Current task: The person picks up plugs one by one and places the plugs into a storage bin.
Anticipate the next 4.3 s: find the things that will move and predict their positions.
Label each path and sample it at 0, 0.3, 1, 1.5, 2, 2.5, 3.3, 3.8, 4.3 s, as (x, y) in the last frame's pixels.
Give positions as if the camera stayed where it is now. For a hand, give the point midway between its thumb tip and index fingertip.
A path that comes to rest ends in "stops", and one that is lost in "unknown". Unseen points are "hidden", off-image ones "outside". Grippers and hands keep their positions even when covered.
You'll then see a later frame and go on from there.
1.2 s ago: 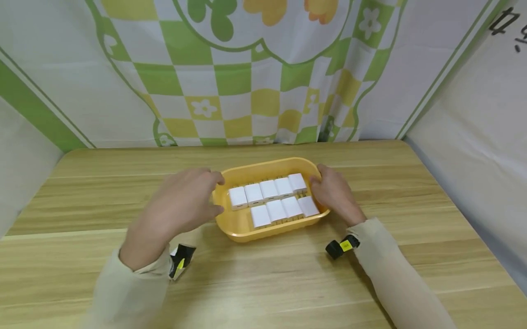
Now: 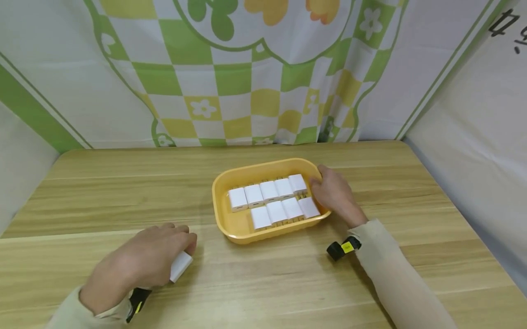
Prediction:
white plug: (179, 265) (179, 264) (184, 247) (224, 203) (241, 199) (244, 217) (248, 222) (242, 220) (242, 220)
left hand: (172, 266) (172, 263) (187, 249) (222, 204) (233, 207) (234, 220) (233, 220) (220, 202) (208, 205)

